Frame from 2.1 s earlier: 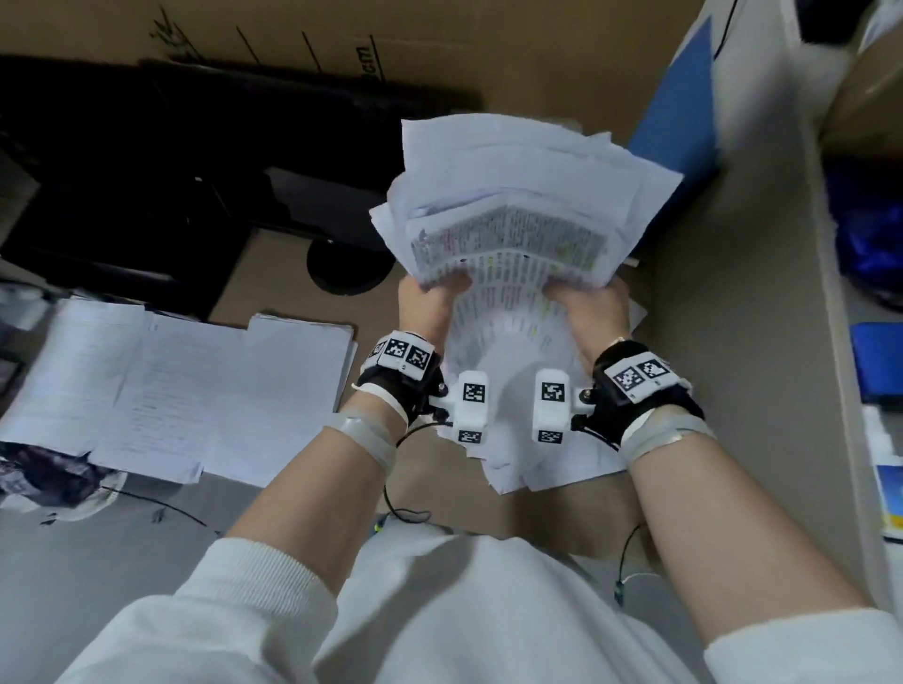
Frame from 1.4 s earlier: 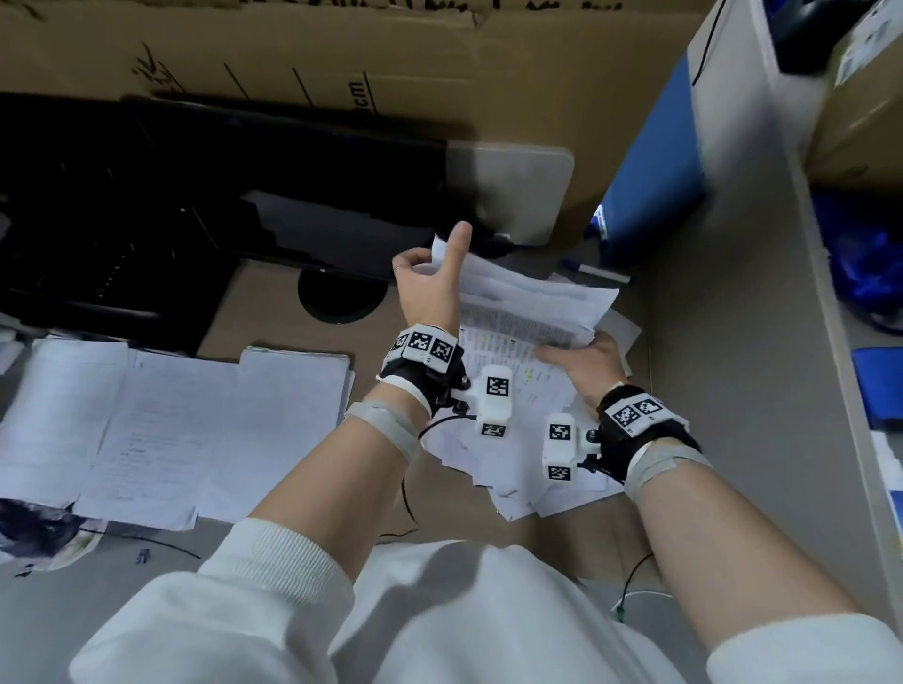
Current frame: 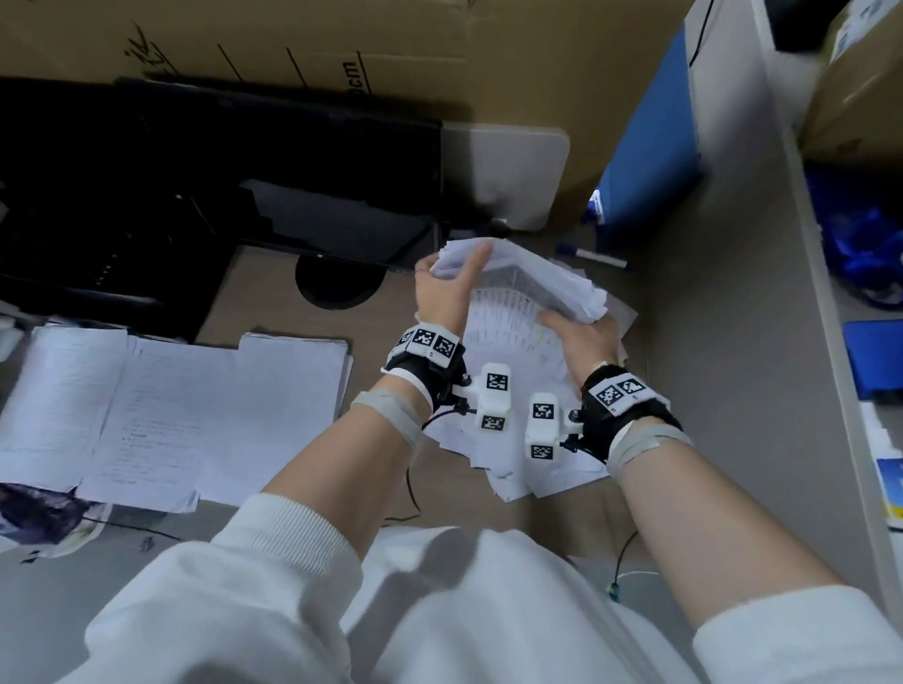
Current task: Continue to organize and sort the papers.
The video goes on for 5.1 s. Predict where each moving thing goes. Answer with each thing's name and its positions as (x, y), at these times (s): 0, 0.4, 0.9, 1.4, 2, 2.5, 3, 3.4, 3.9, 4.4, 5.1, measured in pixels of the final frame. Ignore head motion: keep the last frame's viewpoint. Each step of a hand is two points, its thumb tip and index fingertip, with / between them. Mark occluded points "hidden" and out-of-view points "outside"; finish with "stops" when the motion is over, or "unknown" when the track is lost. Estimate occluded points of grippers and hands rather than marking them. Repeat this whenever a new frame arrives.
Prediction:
stack of papers: (514, 313) (518, 305) (522, 313) (493, 333) (341, 367) (338, 381) (356, 389) (342, 364) (339, 367) (261, 399) (121, 347)
left hand: (486, 247)/(452, 258) (473, 232)/(452, 239) (490, 302)/(459, 279) (459, 311)/(447, 318) (271, 336)/(298, 363) (309, 404)/(298, 396) (320, 406)/(315, 401) (300, 379)/(302, 377) (338, 402)/(347, 391) (280, 402)/(301, 417) (134, 354)/(151, 379)
right hand: (543, 312)/(556, 300) (554, 299)/(568, 297) (557, 292)/(567, 303) (508, 341)/(516, 335) (369, 375)/(367, 371) (337, 408)/(359, 399) (360, 425)/(373, 416) (364, 405)/(372, 402) (376, 396)/(372, 380) (286, 455)/(290, 380) (146, 398)/(173, 340)

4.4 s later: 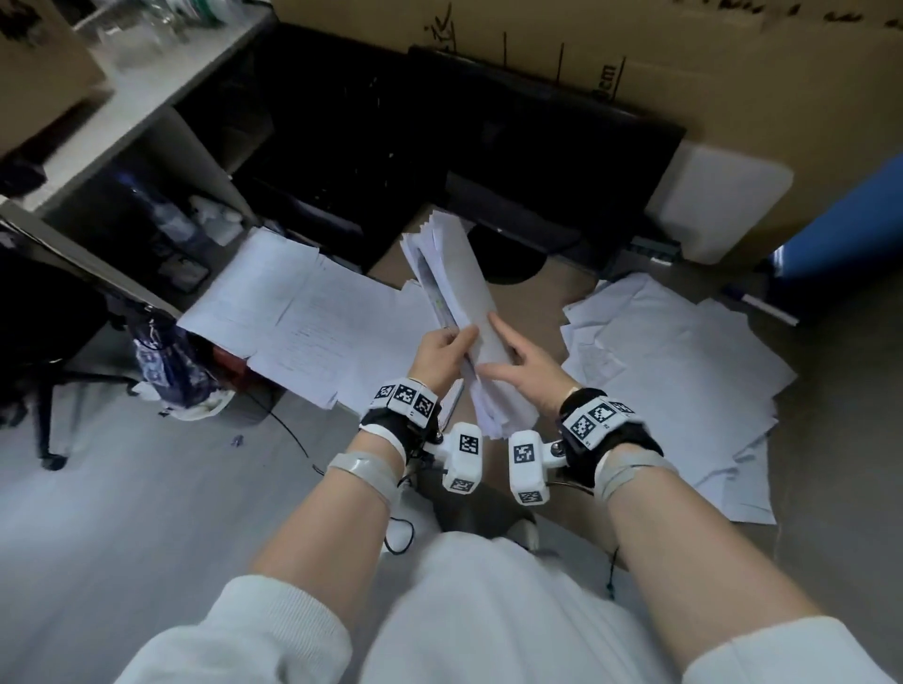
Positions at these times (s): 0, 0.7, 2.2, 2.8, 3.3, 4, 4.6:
stack of papers: (463, 317) (356, 247) (282, 258) (202, 254) (190, 246) (151, 251) (158, 259)
printed form sheet: hidden hidden (343, 259) (295, 261) (296, 260) (262, 274) (234, 296)
left hand: (479, 324)/(482, 346) (366, 255)/(369, 278) (289, 275)/(292, 283) (213, 268)/(213, 281) (203, 260)/(203, 273) (161, 270)/(164, 287) (166, 275)/(165, 283)
right hand: (475, 368)/(486, 311) (363, 292)/(391, 254) (337, 262)/(339, 271) (311, 273)/(313, 288) (320, 271)/(319, 285) (276, 289)/(278, 299) (264, 308)/(265, 312)

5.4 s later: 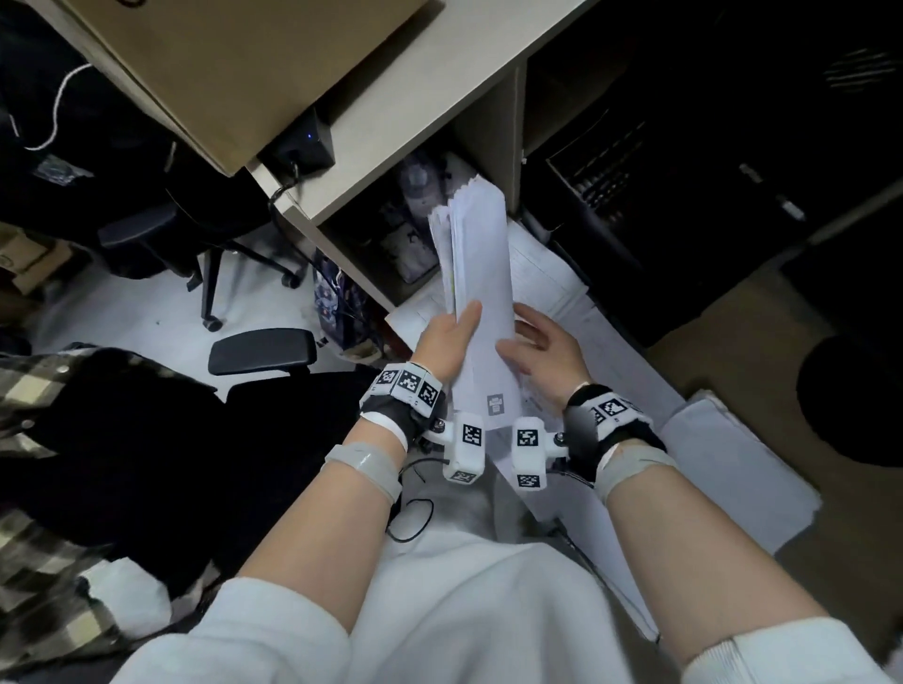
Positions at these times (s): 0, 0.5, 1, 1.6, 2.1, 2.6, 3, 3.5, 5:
stack of papers: (480, 299) (576, 369) (569, 366) (524, 340) (635, 396) (672, 430) (565, 398) (469, 346) (517, 355)
sheet with QR code: hidden hidden hidden (594, 354) (689, 436) (703, 455) (703, 416) (635, 374) (609, 388)
left hand: (480, 301)/(487, 333) (585, 375)/(578, 410) (570, 381)/(560, 407) (514, 356)/(492, 380) (615, 406)/(592, 432) (673, 461)/(633, 468) (561, 415)/(547, 442) (461, 367)/(450, 398) (507, 369)/(491, 392)
right hand: (500, 345)/(510, 311) (580, 425)/(580, 381) (583, 415)/(602, 383) (607, 382)/(607, 405) (720, 461)/(697, 462) (719, 497)/(742, 460) (773, 497)/(762, 500) (567, 403)/(581, 424) (564, 431)/(582, 427)

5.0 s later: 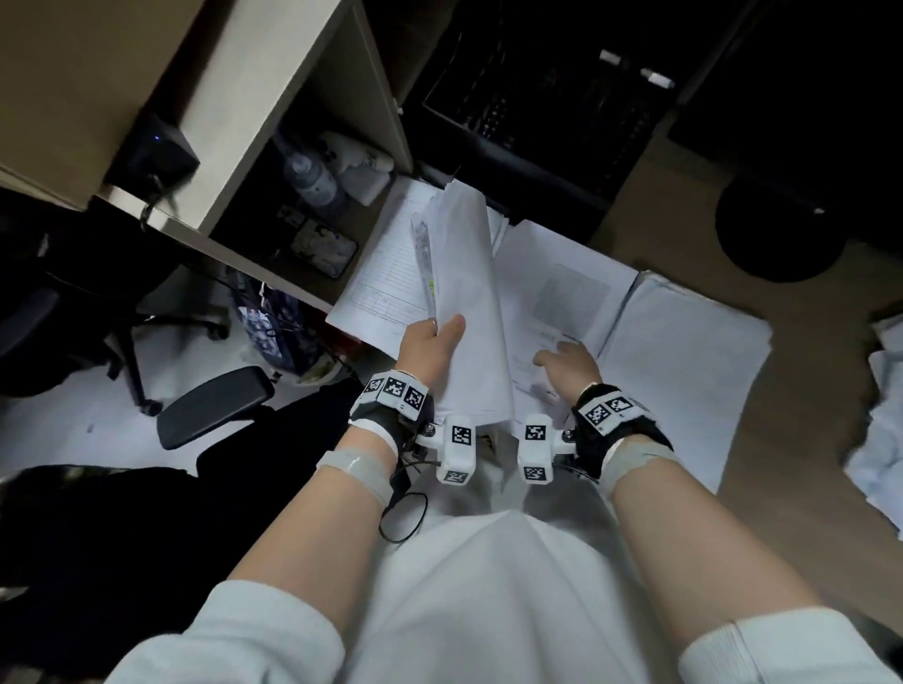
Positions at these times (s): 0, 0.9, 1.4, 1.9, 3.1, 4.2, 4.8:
stack of papers: (466, 300) (563, 271) (721, 303) (713, 363) (605, 328) (668, 331) (599, 291)
sheet with QR code: (562, 303) (497, 314) stops
blank white sheet: hidden hidden hidden (844, 361) (716, 382) (797, 386) (797, 386)
left hand: (461, 317)/(455, 346) (594, 290)/(580, 313) (771, 338)/(725, 336) (688, 398)/(696, 427) (591, 360)/(590, 377) (716, 348)/(672, 343) (584, 324)/(588, 313)
right hand: (536, 356)/(551, 348) (568, 323)/(589, 268) (764, 372)/(743, 340) (881, 410)/(876, 436) (750, 461)/(755, 466) (694, 413)/(684, 330) (702, 332)/(699, 328)

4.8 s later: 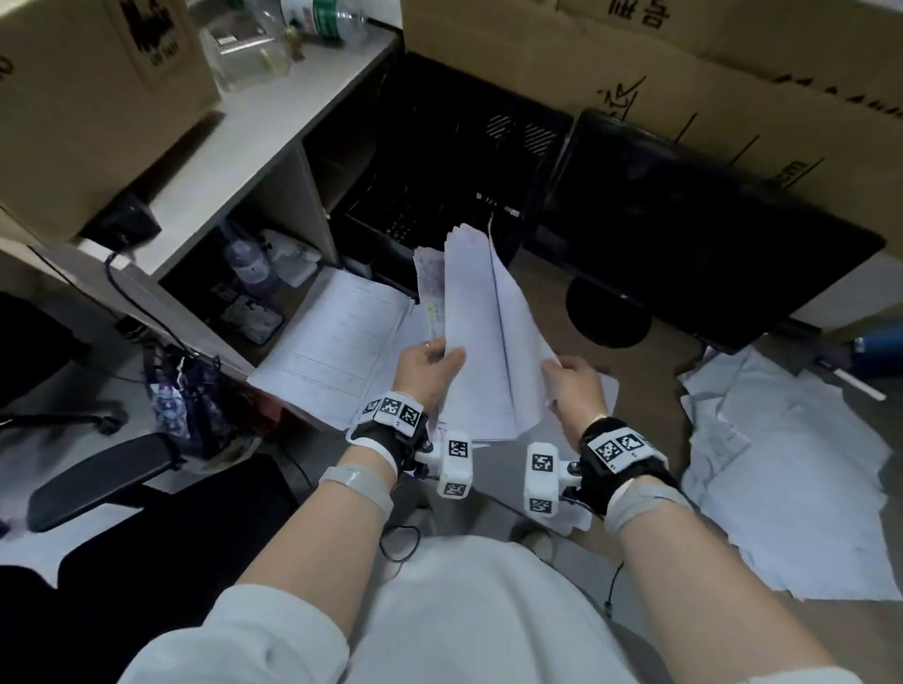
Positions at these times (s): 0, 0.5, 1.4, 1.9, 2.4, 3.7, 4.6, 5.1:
stack of papers: (470, 331) (460, 360) (489, 349) (442, 347) (407, 320) (357, 326) (374, 321) (316, 338)
blank white sheet: (525, 338) (533, 382) (572, 404) stops
printed text sheet: hidden hidden (608, 308) (465, 321) (445, 301) (463, 343) (461, 355) (422, 340)
left hand: (460, 355)/(464, 349) (444, 382)/(451, 385) (482, 365)/(478, 381) (454, 381)/(450, 382) (420, 350)/(426, 359) (399, 393)/(399, 405) (373, 349)/(373, 357) (319, 367)/(318, 377)
right hand: (543, 361)/(543, 361) (575, 437)/(566, 451) (535, 372)/(545, 363) (510, 369)/(502, 386) (534, 338)/(533, 323) (490, 388)/(492, 409) (508, 441)/(512, 446) (459, 429)/(459, 436)

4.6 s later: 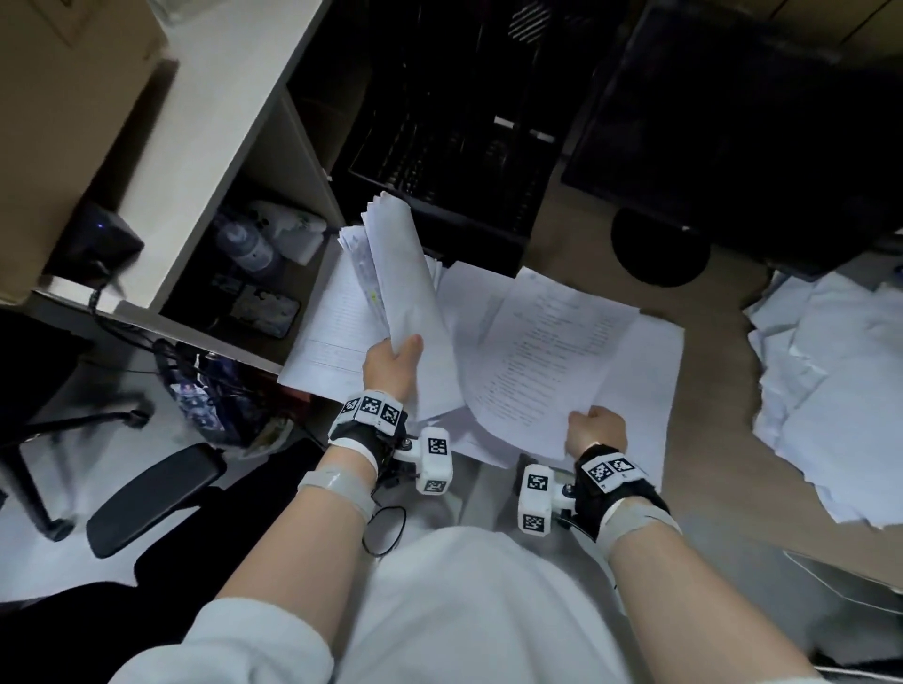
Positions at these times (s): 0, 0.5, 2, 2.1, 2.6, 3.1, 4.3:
stack of papers: (409, 303) (348, 334) (438, 292) (438, 294) (481, 318) (465, 340) (305, 291)
printed text sheet: (547, 360) (499, 349) (422, 345) stops
printed form sheet: hidden hidden hidden (483, 312) (553, 338) (555, 353) (376, 292)
left hand: (415, 337)/(414, 344) (359, 367)/(358, 375) (454, 336)/(455, 336) (444, 340)/(448, 344) (472, 364)/(477, 364) (467, 383)/(468, 399) (315, 330)/(319, 345)
right hand: (574, 415)/(575, 416) (517, 405)/(515, 411) (457, 344)/(458, 332) (484, 336)/(481, 340) (588, 371)/(585, 389) (587, 404)/(603, 418) (386, 358)/(411, 367)

